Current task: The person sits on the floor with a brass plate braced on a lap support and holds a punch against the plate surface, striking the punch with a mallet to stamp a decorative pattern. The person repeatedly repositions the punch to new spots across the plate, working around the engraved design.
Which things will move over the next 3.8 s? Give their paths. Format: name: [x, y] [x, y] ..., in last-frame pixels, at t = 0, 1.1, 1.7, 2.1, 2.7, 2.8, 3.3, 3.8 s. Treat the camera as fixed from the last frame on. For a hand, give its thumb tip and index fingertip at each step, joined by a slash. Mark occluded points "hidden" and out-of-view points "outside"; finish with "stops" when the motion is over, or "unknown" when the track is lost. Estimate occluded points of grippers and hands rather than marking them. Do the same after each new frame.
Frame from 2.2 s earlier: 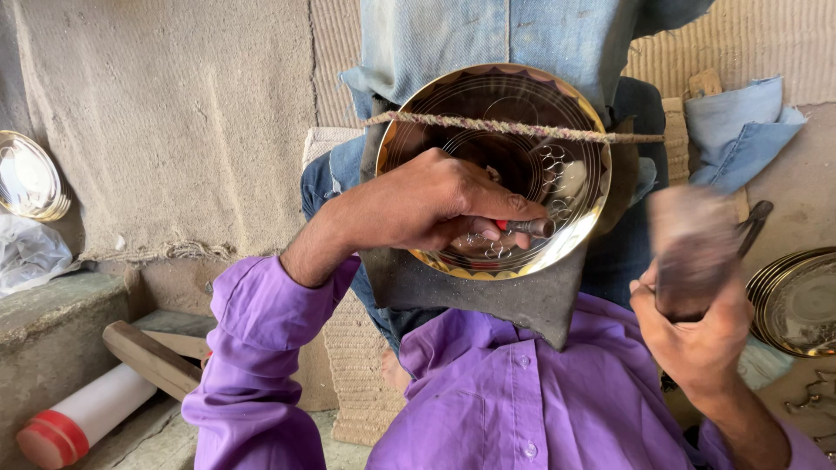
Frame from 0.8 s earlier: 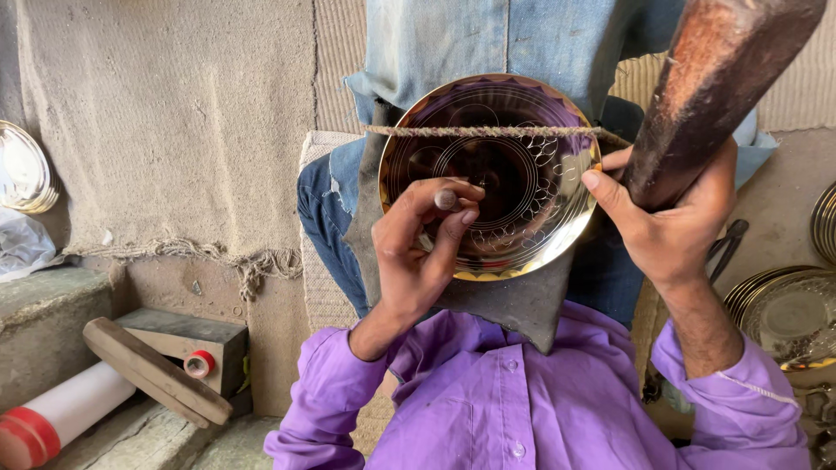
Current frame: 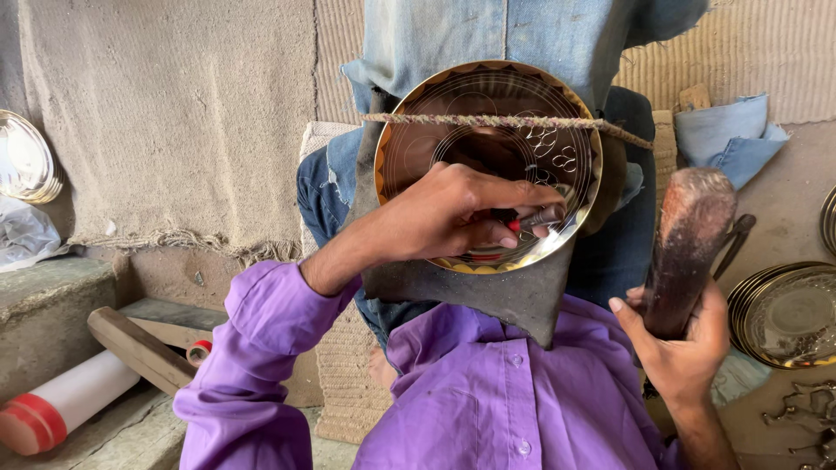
dark wooden mallet: [687, 251] [697, 240] [672, 167] [616, 167] [576, 79] [526, 162] [607, 121] [578, 179]
metal punch with red band: [536, 219] [545, 223] [521, 181] [452, 172] [408, 214] [411, 213] [445, 211] [465, 206]
left hand: [517, 247]/[562, 193] [519, 246]/[572, 200] [486, 207]/[527, 144] [466, 190]/[462, 142] [435, 220]/[391, 197] [438, 218]/[395, 189] [458, 232]/[438, 187] [471, 229]/[461, 175]
right hand: [623, 306]/[679, 268] [643, 297]/[693, 247] [673, 258]/[719, 150] [679, 234]/[664, 125] [632, 170]/[610, 71] [641, 187]/[553, 129] [670, 190]/[644, 82] [662, 218]/[601, 143]

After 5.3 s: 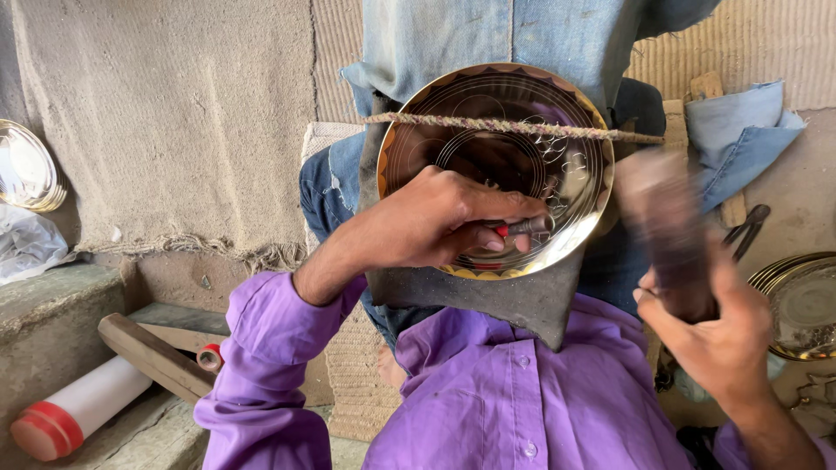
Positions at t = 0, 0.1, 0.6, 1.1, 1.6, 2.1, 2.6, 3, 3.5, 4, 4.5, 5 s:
dark wooden mallet: [670, 235] [616, 236] [560, 132] [547, 127] [554, 164] [642, 166] [620, 254] [642, 264] [611, 277] [645, 188] [542, 170] [551, 98]
metal punch with red band: [524, 227] [518, 220] [436, 200] [434, 199] [444, 210] [508, 212] [535, 242] [525, 224] [529, 255] [504, 203] [441, 206] [435, 198]
left hand: [501, 249]/[542, 203] [497, 243]/[537, 194] [449, 213]/[424, 171] [461, 212]/[424, 185] [468, 215]/[436, 189] [505, 239]/[515, 183] [517, 268]/[556, 228] [507, 248]/[547, 205] [501, 262]/[555, 244] [488, 224]/[509, 180] [461, 213]/[444, 179] [457, 209]/[427, 181]
right hand: [644, 287]/[693, 218] [645, 288]/[658, 222] [649, 194]/[597, 95] [655, 171]/[572, 96] [649, 183]/[571, 112] [660, 248]/[667, 143] [634, 298]/[667, 241] [620, 308]/[673, 257] [622, 308]/[652, 283] [635, 261]/[677, 167] [661, 219]/[574, 147] [620, 174]/[584, 51]

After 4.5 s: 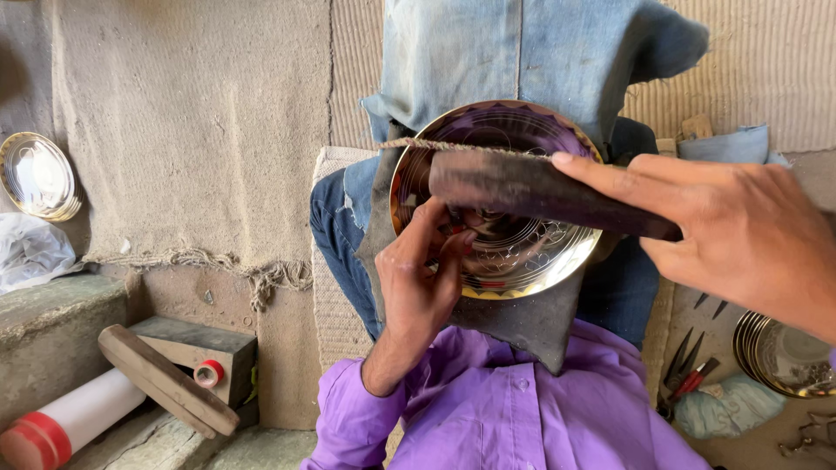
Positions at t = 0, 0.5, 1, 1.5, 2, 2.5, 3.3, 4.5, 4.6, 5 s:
dark wooden mallet: [549, 192] [561, 116] [582, 183] [642, 206] [617, 193] [718, 87] [758, 176] [578, 183] [569, 160] [563, 160]
metal punch with red band: [447, 225] [441, 217] [485, 212] [522, 225] [408, 118] [404, 189] [492, 200] [460, 217] [457, 215] [452, 220]
dark engraved brass plate: [496, 198] [496, 198] [496, 198] [496, 198] [498, 178] [510, 165] [499, 218] stops
left hand: [467, 233]/[450, 198] [462, 229]/[433, 200] [492, 236]/[483, 190] [504, 248]/[527, 207] [391, 142]/[398, 104] [398, 208]/[392, 175] [498, 230]/[495, 182] [477, 231]/[451, 192] [475, 230]/[450, 196] [480, 232]/[446, 208]
right hand: [671, 243]/[581, 169] [631, 194]/[596, 69] [689, 230]/[614, 149] [643, 279]/[674, 186] [573, 257]/[661, 181] [626, 183]/[711, 118] [662, 271]/[741, 225] [686, 212]/[604, 150] [687, 203]/[599, 140] [680, 188]/[582, 140]

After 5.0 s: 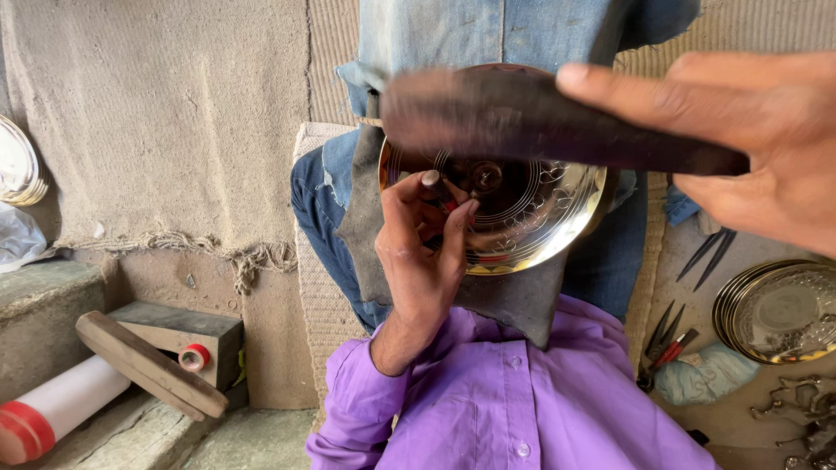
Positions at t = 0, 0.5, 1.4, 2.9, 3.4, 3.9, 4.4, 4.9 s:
dark wooden mallet: [555, 121] [642, 124] [660, 227] [568, 186] [528, 155] [551, 133] [567, 170] [636, 194]
metal punch with red band: [439, 191] [495, 189] [532, 226] [452, 198] [431, 197] [438, 200] [468, 203] [509, 216]
left hand: [469, 202]/[433, 177] [494, 212]/[500, 161] [511, 249]/[550, 208] [459, 214]/[450, 171] [451, 210]/[431, 186] [462, 212]/[432, 186] [479, 218]/[465, 178] [497, 239]/[518, 194]
right hand: [678, 148]/[576, 96] [707, 192]/[710, 126] [628, 280]/[657, 237] [657, 234]/[595, 161] [649, 177]/[552, 118] [662, 167]/[572, 97] [676, 202]/[584, 133] [661, 256]/[689, 178]

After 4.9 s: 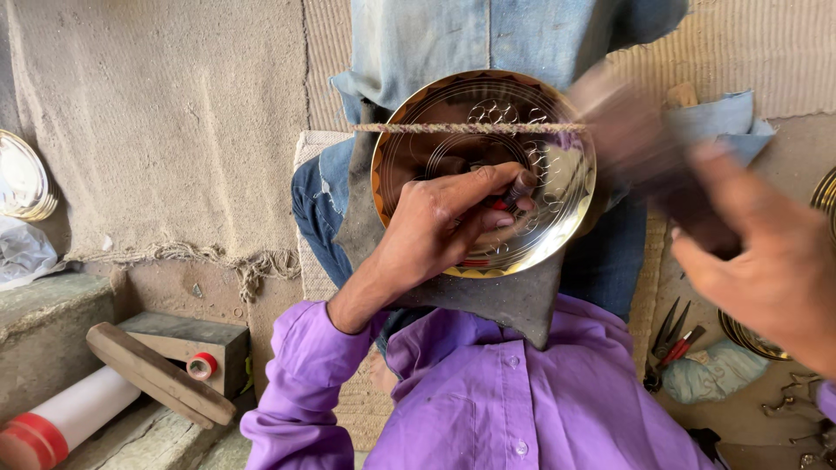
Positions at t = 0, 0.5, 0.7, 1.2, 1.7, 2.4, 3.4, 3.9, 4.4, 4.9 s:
dark wooden mallet: [653, 163] [617, 244] [611, 246] [755, 198] [564, 169] [553, 90] [674, 250] [591, 280] [670, 248] [697, 266]
metal punch with red band: [513, 192] [530, 234] [523, 231] [507, 210] [449, 190] [438, 178] [533, 236] [526, 267] [522, 199] [543, 227]
left hand: [502, 219]/[522, 166] [505, 251]/[546, 214] [491, 242]/[541, 206] [478, 227]/[517, 183] [457, 207]/[450, 162] [461, 196]/[433, 161] [512, 256]/[551, 220] [508, 268]/[553, 258] [518, 226]/[544, 177] [518, 245]/[564, 211]
right hand: [684, 231]/[714, 138] [649, 280]/[670, 234] [629, 281]/[655, 230] [652, 252]/[735, 194] [664, 211]/[594, 154] [669, 144]/[591, 52] [639, 296]/[692, 232] [609, 294]/[635, 288] [600, 290]/[637, 272] [650, 290]/[703, 274]

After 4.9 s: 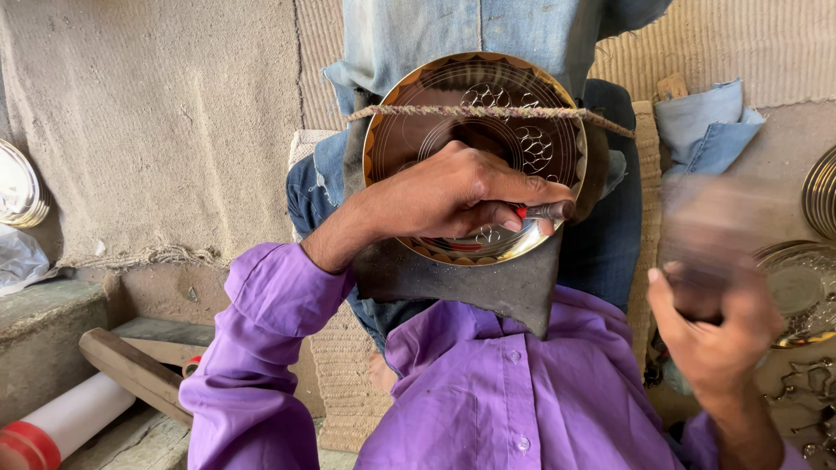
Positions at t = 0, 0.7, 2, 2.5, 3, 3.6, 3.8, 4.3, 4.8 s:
dark wooden mallet: [708, 248] [590, 113] [626, 182] [654, 280] [641, 277] [637, 176] [617, 136] [565, 107] [674, 128]
metal punch with red band: [545, 211] [477, 153] [529, 186] [556, 245] [549, 251] [509, 187] [480, 172] [445, 172] [501, 181]
left hand: [519, 232]/[566, 193] [483, 183]/[467, 121] [521, 214]/[545, 162] [520, 254]/[585, 234] [516, 256]/[582, 246] [501, 213]/[517, 157] [483, 195]/[483, 145] [469, 194]/[438, 153] [504, 213]/[505, 157]
right hand: [659, 277]/[715, 255] [687, 164]/[625, 72] [679, 239]/[673, 157] [639, 302]/[701, 277] [621, 293]/[683, 280] [652, 248]/[686, 159] [667, 209]/[658, 98] [701, 141]/[601, 72] [686, 200]/[738, 108]

